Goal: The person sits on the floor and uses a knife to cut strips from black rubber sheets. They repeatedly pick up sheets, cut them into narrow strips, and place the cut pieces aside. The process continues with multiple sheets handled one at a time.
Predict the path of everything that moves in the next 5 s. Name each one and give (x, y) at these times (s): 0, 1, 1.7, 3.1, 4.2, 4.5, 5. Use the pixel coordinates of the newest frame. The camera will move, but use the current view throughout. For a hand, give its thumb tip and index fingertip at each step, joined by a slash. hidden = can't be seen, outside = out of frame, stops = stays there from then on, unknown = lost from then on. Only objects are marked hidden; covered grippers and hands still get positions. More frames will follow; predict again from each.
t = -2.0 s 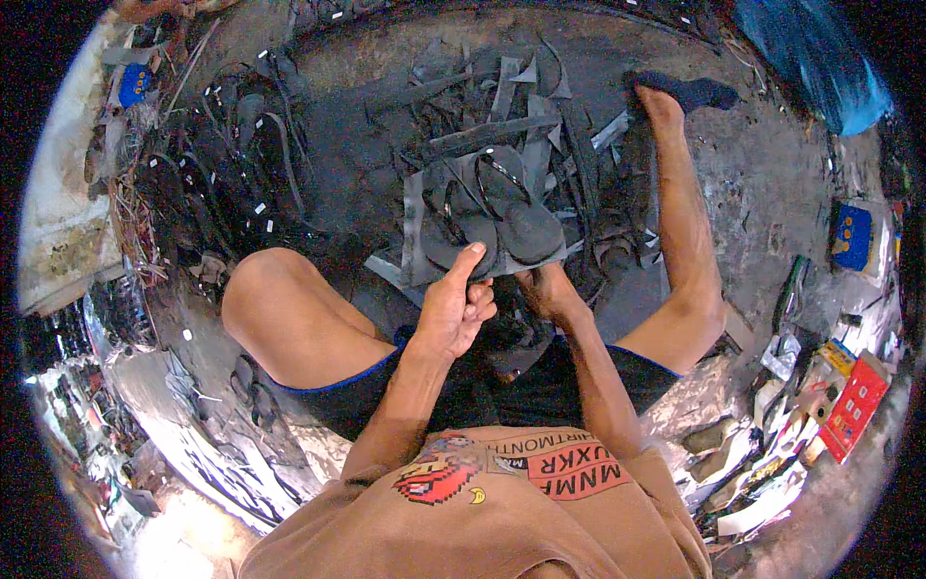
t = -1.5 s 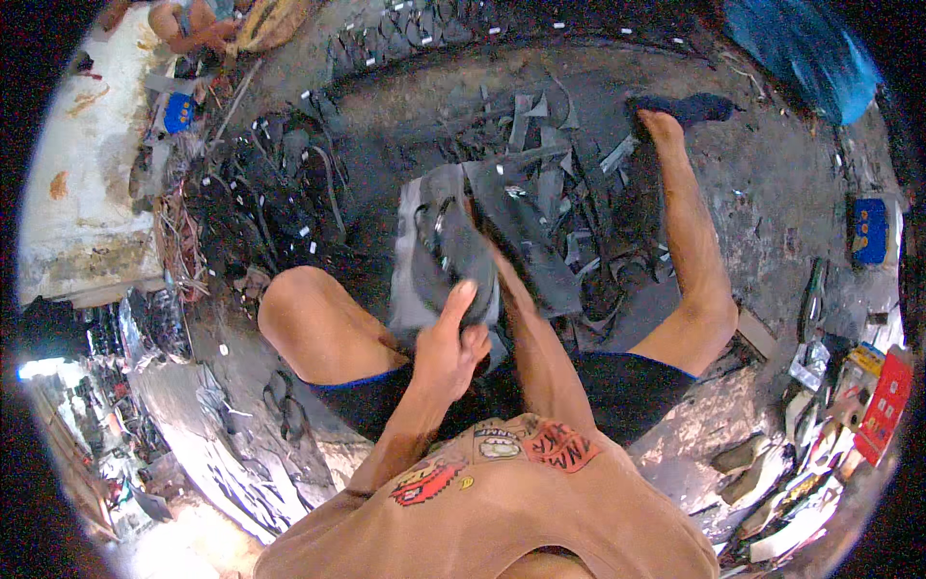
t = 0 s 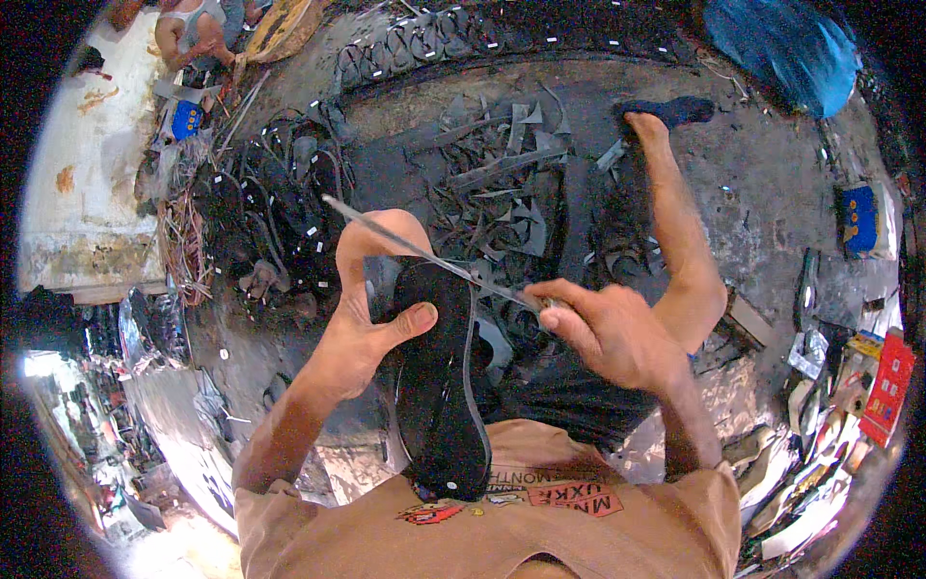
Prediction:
long knife: (456, 269) (594, 272) (511, 252) (545, 40) (487, 330) (416, 265) (520, 122)
black flip-flop with round sticker: (437, 376) (468, 178) (449, 253) (434, 259) (445, 385) (438, 370) (410, 325)
left hand: (436, 312)/(418, 255) (500, 163)/(503, 155) (497, 292)/(488, 264) (468, 339)/(461, 314) (436, 308)/(440, 300) (440, 300)/(442, 292) (409, 288)/(448, 242)
right hand: (547, 314)/(545, 300) (605, 329)/(592, 315) (563, 342)/(569, 337) (576, 84)/(585, 96) (544, 399)/(552, 391) (506, 304)/(497, 280) (547, 289)/(544, 218)

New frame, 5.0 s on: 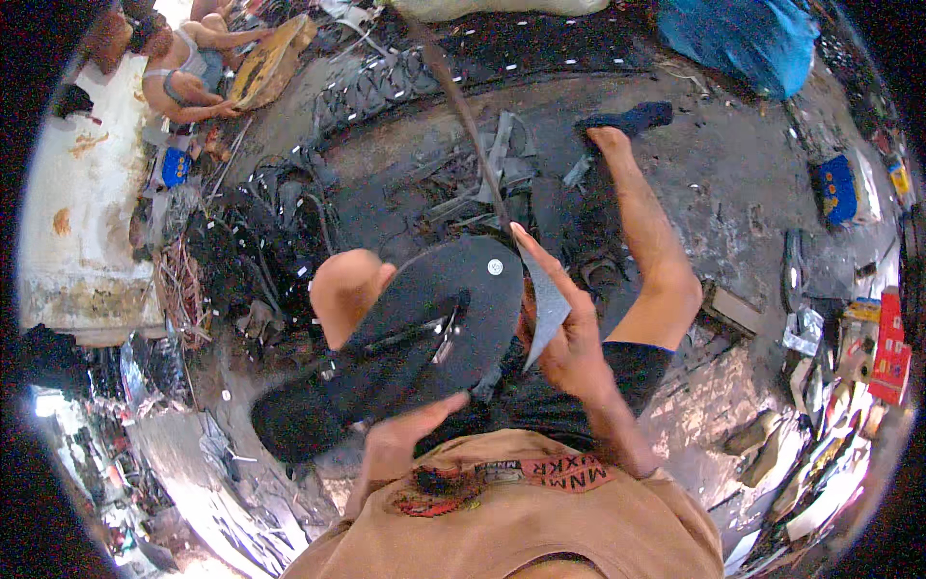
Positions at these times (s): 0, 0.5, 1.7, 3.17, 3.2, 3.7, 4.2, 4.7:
long knife: (480, 156) (579, 183) (553, 312) (479, 358) (481, 363) (454, 256) (570, 150) (491, 370)
black flip-flop with round sticker: (398, 340) (440, 237) hidden hidden hidden hidden hidden hidden
black flip-flop with round sticker: hidden hidden (390, 312) (423, 284) (425, 286) (444, 277) (488, 277) (432, 407)
left hand: (395, 307)/(427, 267) (461, 239)/(461, 220) (417, 349)/(379, 310) (425, 309)/(433, 299) (424, 310)/(433, 300) (444, 304)/(449, 296) (506, 345)/(460, 302) (399, 321)/(409, 309)
right hand: (517, 301)/(509, 239) (589, 293)/(574, 250) (601, 267)/(573, 278) (534, 428)/(536, 411) (534, 434)/(538, 417) (492, 317)/(505, 307) (533, 209)/(527, 227) (546, 440)/(543, 424)

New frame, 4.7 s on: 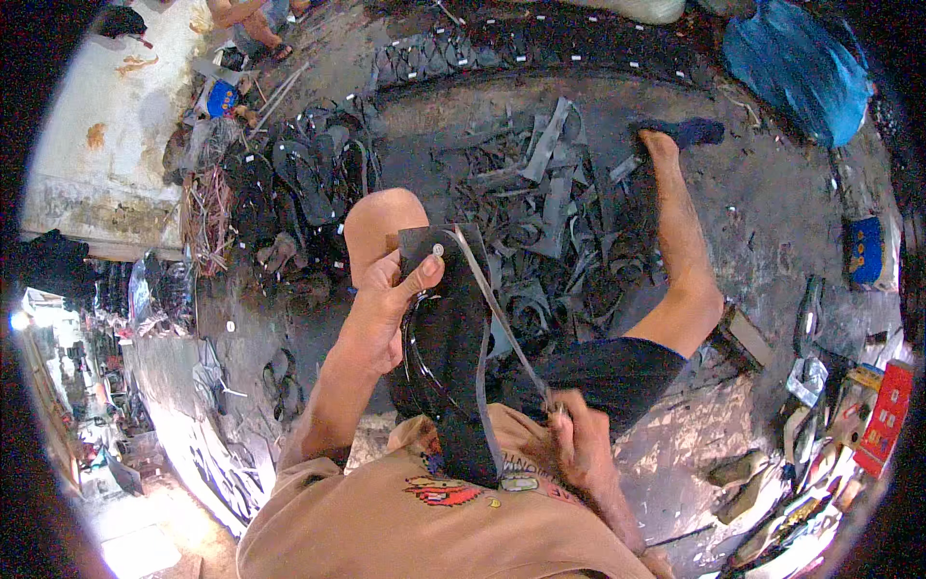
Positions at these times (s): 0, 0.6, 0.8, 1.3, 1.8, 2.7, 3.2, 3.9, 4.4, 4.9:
long knife: (509, 336) (457, 238) (400, 190) (617, 312) (553, 261) (508, 306) (563, 116) (510, 361) (471, 245) (457, 206)
black flip-flop with round sticker: (449, 355) (464, 340) (474, 336) (491, 177) (487, 242) (451, 255) (476, 259) (456, 359) (455, 342) (460, 342)
left hand: (435, 258)/(444, 253) (475, 274)/(471, 269) (488, 266)/(483, 252) (519, 186)/(519, 177) (530, 288)/(513, 257) (482, 305)/(462, 285) (500, 325)/(474, 295) (432, 260)/(459, 252) (456, 261)/(458, 239) (457, 260)/(465, 255)
right hand: (551, 418)/(550, 401) (533, 294)/(530, 277) (503, 238)/(496, 227) (621, 334)/(609, 317) (590, 349)/(598, 345) (551, 386)/(557, 386) (543, 172)/(523, 192) (545, 435)/(553, 420) (533, 312)/(541, 295) (524, 244)/(499, 200)

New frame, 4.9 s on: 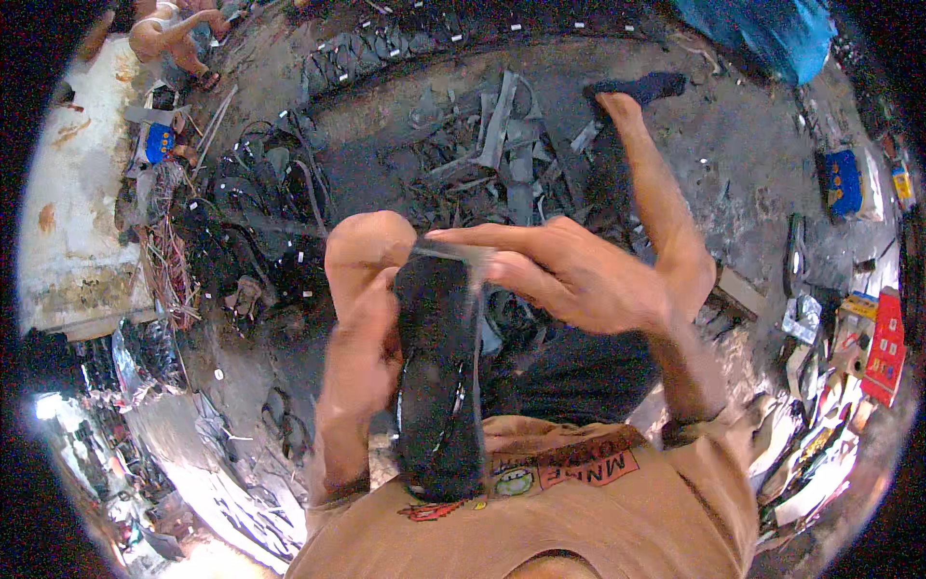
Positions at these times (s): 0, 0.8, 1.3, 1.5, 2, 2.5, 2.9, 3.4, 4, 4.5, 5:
long knife: (398, 243) (529, 260) (678, 187) (718, 180) (620, 28) (658, 3) hidden (768, 321) (737, 289) (720, 272) (719, 315)
black flip-flop with round sticker: (438, 373) (436, 257) (217, 242) hidden hidden hidden hidden hidden hidden hidden hidden
long black rubber sheet of flip-flops: (475, 26) (475, 26) (475, 26) (475, 26) (475, 26) (457, 57) (661, 40) (736, 168) (746, 169) (721, 166) (722, 166)
left hand: (415, 290)/(423, 276) (468, 273)/(454, 235) (261, 257)/(252, 226) (196, 265)/(205, 251) (316, 91)/(321, 102) (303, 67)/(305, 71) outside (673, 163)/(737, 127) (700, 198)/(744, 169) (607, 138)/(653, 97) (630, 140)/(630, 74)
right hand: (483, 274)/(444, 221) (586, 341)/(590, 326) (666, 232)/(652, 233) (687, 211)/(691, 204) (596, 25)/(602, 35) outside/(643, 7) (853, 101)/(850, 111) (738, 349)/(735, 344) (729, 322)/(723, 325) (721, 305)/(714, 308) (716, 341)/(711, 342)

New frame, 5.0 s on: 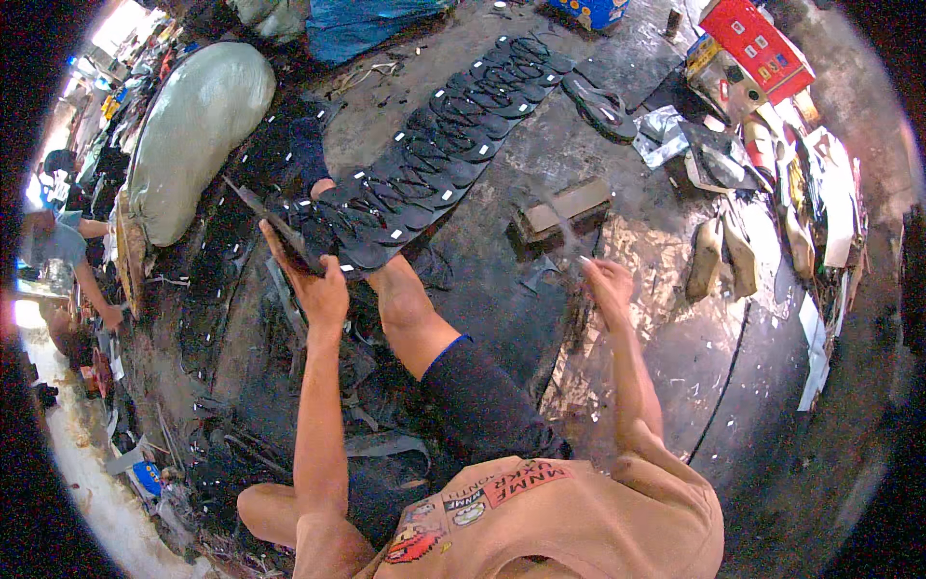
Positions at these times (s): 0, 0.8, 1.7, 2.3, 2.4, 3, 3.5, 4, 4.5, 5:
long knife: (570, 239) (589, 175) (569, 215) (600, 190) (577, 227) (569, 257) (387, 361) (346, 371) (251, 335) (448, 289)
long black rubber sheet of flip-flops: (420, 159) (411, 173) (384, 190) (382, 199) (382, 197) (374, 219) (377, 244) (369, 258) (371, 250) (380, 232)
black flip-flop with rectangular sticker: hidden hidden hidden (289, 282) (291, 283) (317, 300) (325, 330) (331, 341) (324, 321) (326, 345)
narrow gray rubber strip: hidden hidden hidden hidden hidden (278, 343) (296, 364) (296, 375) (267, 467) hidden
left hand: (323, 258)/(269, 227) (333, 279)/(286, 258) (337, 280)/(319, 276) (318, 294)/(305, 291) (312, 292)/(297, 288) (322, 321)/(316, 314) (329, 384)/(355, 400) (332, 394)/(352, 412) (289, 465)/(304, 460) (345, 346)/(365, 350)
right hand: (589, 261)/(589, 262) (611, 234)/(604, 198) (592, 249)/(591, 251) (607, 226)/(608, 202) (594, 275)/(590, 250) (560, 295)/(572, 271) (429, 411)/(442, 412) (366, 396)/(386, 392) (284, 369)/(294, 363) (458, 357)/(454, 341)

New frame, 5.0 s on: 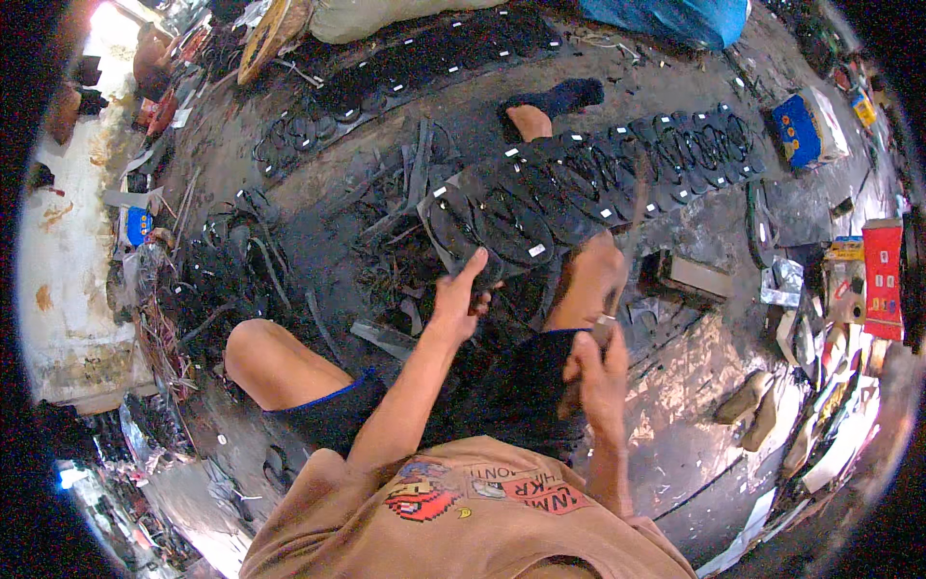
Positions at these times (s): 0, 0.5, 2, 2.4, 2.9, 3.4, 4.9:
long knife: (619, 275) (449, 295) (389, 207) (384, 190) (439, 413) (350, 338) (360, 318)
long black rubber sheet of flip-flops: (586, 185) (542, 195) (559, 193) stops
black flip-flop with rectangular sticker: (460, 232) (400, 245) (341, 295) (365, 361) (358, 448) (349, 426) (344, 352)
left hand: (477, 246)/(486, 264) (405, 258)/(414, 275) (355, 345)/(360, 343) (344, 325)/(337, 312) (332, 378)/(350, 371) (365, 384)/(368, 371) (395, 401)/(373, 363)
right hand: (585, 332)/(587, 317) (466, 349)/(476, 358) (390, 237)/(399, 256) (359, 311)/(368, 288) (503, 466)/(506, 459) (429, 372)/(452, 376) (441, 381)/(440, 374)

